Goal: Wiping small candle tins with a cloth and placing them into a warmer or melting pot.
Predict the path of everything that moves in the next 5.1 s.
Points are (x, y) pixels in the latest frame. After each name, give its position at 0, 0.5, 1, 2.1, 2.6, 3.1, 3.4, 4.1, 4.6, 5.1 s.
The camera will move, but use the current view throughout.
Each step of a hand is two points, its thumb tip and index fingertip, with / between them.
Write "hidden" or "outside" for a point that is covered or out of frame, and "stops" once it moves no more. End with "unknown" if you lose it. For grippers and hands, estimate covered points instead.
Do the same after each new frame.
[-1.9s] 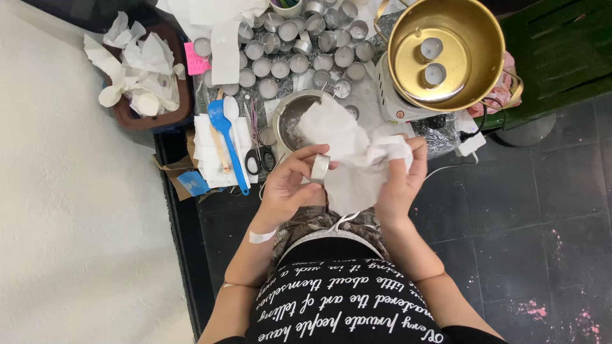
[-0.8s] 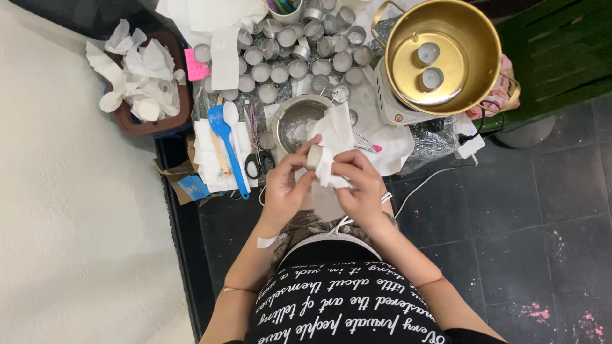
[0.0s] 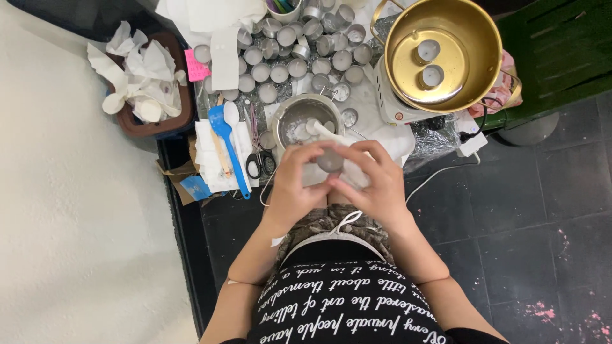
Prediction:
white wiping cloth: (342, 158) (347, 168) (314, 183) (292, 176) (299, 175) (320, 162) (307, 177) (298, 174) (299, 177) (324, 151)
small silver candle tin: (330, 160) (339, 159) (438, 83) (427, 82) stops
small silver candle tin: (432, 75) (432, 75) (432, 75) (443, 59) stops
left hand: (337, 176)/(321, 150) (349, 186)/(343, 157) (299, 183)/(300, 165) (272, 170)/(270, 155) (279, 169)/(277, 154) (316, 189)/(308, 157) (298, 178)/(290, 160) (291, 175)/(282, 158) (291, 180)/(284, 162) (317, 180)/(316, 172)
right hand: (331, 180)/(338, 146) (350, 159)/(353, 155) (453, 90)/(452, 87) (447, 58)/(453, 57) (352, 165)/(350, 134) (318, 183)/(315, 165) (335, 172)/(335, 159) (429, 128)/(448, 127) (411, 168)/(429, 157) (349, 172)/(341, 157)

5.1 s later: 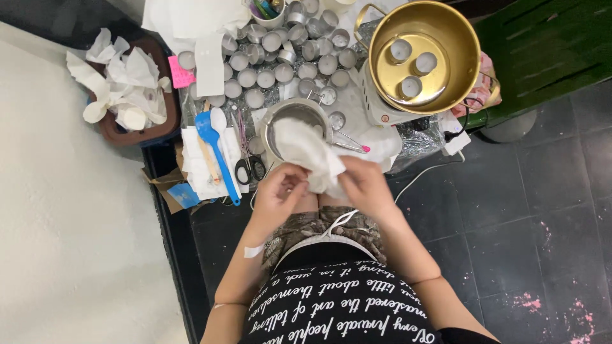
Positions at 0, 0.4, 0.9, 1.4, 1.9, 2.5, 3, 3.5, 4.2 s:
white wiping cloth: (312, 155) (351, 160) (332, 170) (340, 175) (316, 172) (313, 154) (320, 127) (323, 145) (332, 171)
small silver candle tin: (266, 77) (266, 77) (263, 73) (239, 74) (296, 138) (286, 139) (254, 140) (261, 142) (295, 156)
left hand: (306, 184)/(304, 176) (267, 137)/(263, 123) (263, 76)/(260, 71) (239, 81)/(240, 72) (292, 140)/(300, 131) (289, 142)/(291, 135) (254, 142)/(257, 135) (261, 144)/(266, 139) (290, 160)/(303, 147)
right hand: (337, 175)/(329, 160) (365, 164)/(361, 150) (351, 181)/(347, 169) (344, 172)/(350, 173) (320, 171)/(319, 154) (296, 154)/(298, 144) (305, 116)/(307, 108) (317, 119)/(317, 113) (317, 163)/(318, 155)

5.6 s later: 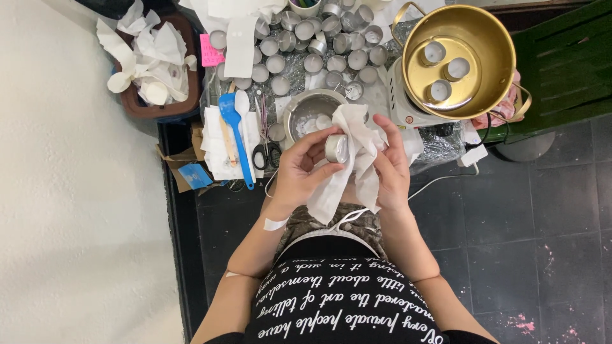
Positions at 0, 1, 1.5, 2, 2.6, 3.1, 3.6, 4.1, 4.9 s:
white wiping cloth: (352, 161) (357, 191) (351, 203) (340, 179) (347, 163) (332, 173) (326, 176) (345, 160) (327, 177)
small silver candle tin: (336, 149) (345, 171) (344, 174) (323, 140) (346, 161) (333, 154) (321, 147) hidden hidden
left hand: (341, 169)/(335, 128) (343, 187)/(351, 152) (343, 193)/(350, 158) (329, 157)/(320, 127) (348, 172)/(343, 139) (341, 173)/(341, 147) (329, 163)/(322, 134) (338, 167)/(345, 144) (316, 155)/(326, 142)
right hand: (371, 148)/(377, 115) (359, 166)/(364, 157) (357, 176)/(361, 168) (342, 137)/(337, 121) (357, 165)/(349, 151) (338, 171)/(339, 163) (338, 168)/(337, 154) (344, 163)/(345, 148) (329, 177)/(333, 169)

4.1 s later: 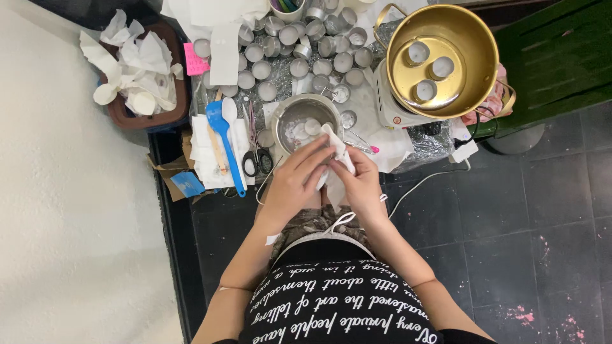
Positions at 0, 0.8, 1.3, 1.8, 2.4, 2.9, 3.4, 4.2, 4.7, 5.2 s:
white wiping cloth: (335, 161) (317, 178) (325, 162) (324, 183) (319, 178) (315, 180) (313, 179) (315, 190) (312, 180) (330, 168)
small silver candle tin: hidden hidden (329, 162) (304, 150) (316, 155) (313, 154) (311, 154) hidden hidden (323, 171)
left hand: (326, 168)/(332, 145) (305, 156)/(314, 143) (329, 172)/(324, 153) (302, 162)/(293, 141) (320, 167)/(311, 143) (312, 164)/(313, 146) (308, 163)/(303, 145) (323, 182)/(315, 160) (312, 173)/(307, 155) (325, 181)/(315, 166)
right hand: (333, 163)/(334, 148) (319, 178)/(323, 170) (342, 161)/(332, 151) (335, 157)/(342, 145) (334, 158)/(328, 147) (326, 175)/(314, 160) (321, 168)/(324, 145) (329, 172)/(329, 158) (315, 184)/(320, 160) (329, 178)/(330, 159)

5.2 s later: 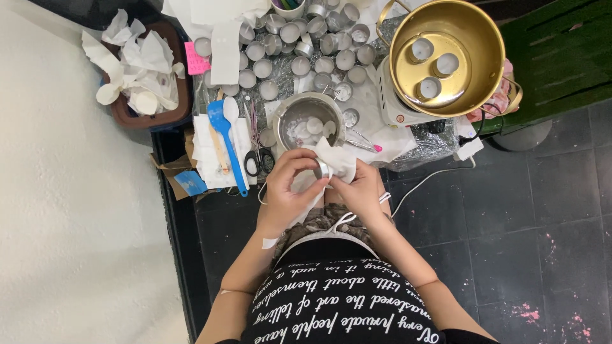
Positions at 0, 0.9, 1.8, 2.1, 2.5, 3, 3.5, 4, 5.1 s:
white wiping cloth: (330, 167) (329, 172) (322, 173) (322, 174) (333, 186) (351, 195) (368, 206) (347, 197) (341, 175)
small silver candle tin: (322, 170) (322, 169) (312, 162) (310, 160) (327, 158) (324, 172) (324, 165) (331, 167) (326, 159)
left hand: (324, 180)/(314, 165) (322, 183)/(319, 174) (315, 175)/(319, 167) (310, 169)/(314, 161) (326, 172)/(319, 166) (330, 185)/(318, 173) (333, 176)/(316, 150) (336, 178)/(324, 151) (320, 167)/(320, 144)
right hand: (330, 177)/(330, 158) (328, 176)/(327, 161) (326, 179)/(326, 171) (325, 175)/(324, 163) (337, 174)/(335, 168) (355, 165)/(351, 157) (335, 185)/(348, 172) (340, 168)/(340, 159) (365, 153)/(373, 134)

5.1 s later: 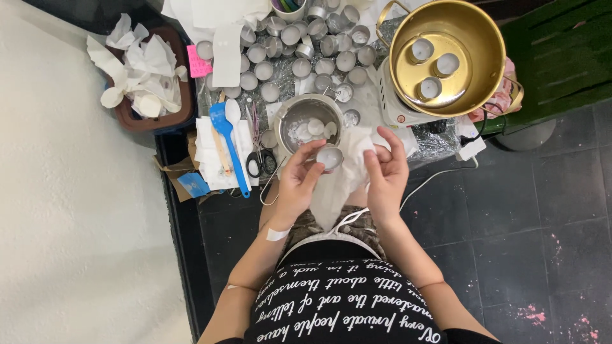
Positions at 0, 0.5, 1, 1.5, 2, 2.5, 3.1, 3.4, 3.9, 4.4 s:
white wiping cloth: (344, 174) (336, 177) (343, 180) (346, 182) (345, 184) (346, 186) (347, 184) (345, 189) (345, 177) (344, 185)
small silver candle tin: (329, 158) (334, 159) (337, 162) (333, 166) (330, 166) (328, 162) (329, 166) (330, 169) (336, 169) (334, 173)
left hand: (323, 165)/(323, 142) (333, 170)/(329, 146) (342, 177)/(343, 149) (334, 175)/(336, 151) (328, 171)/(332, 156) (328, 173)/(330, 149) (332, 182)/(331, 152) (331, 180)/(334, 154) (331, 181)/(333, 155) (331, 183)/(337, 160)
right hand: (368, 152)/(376, 132) (350, 162)/(349, 153) (355, 160)/(352, 153) (347, 164)/(346, 159) (343, 165)/(341, 160) (344, 164)/(345, 161) (341, 164)/(341, 158) (341, 166)/(342, 160) (347, 162)/(347, 156) (351, 172)/(348, 167)

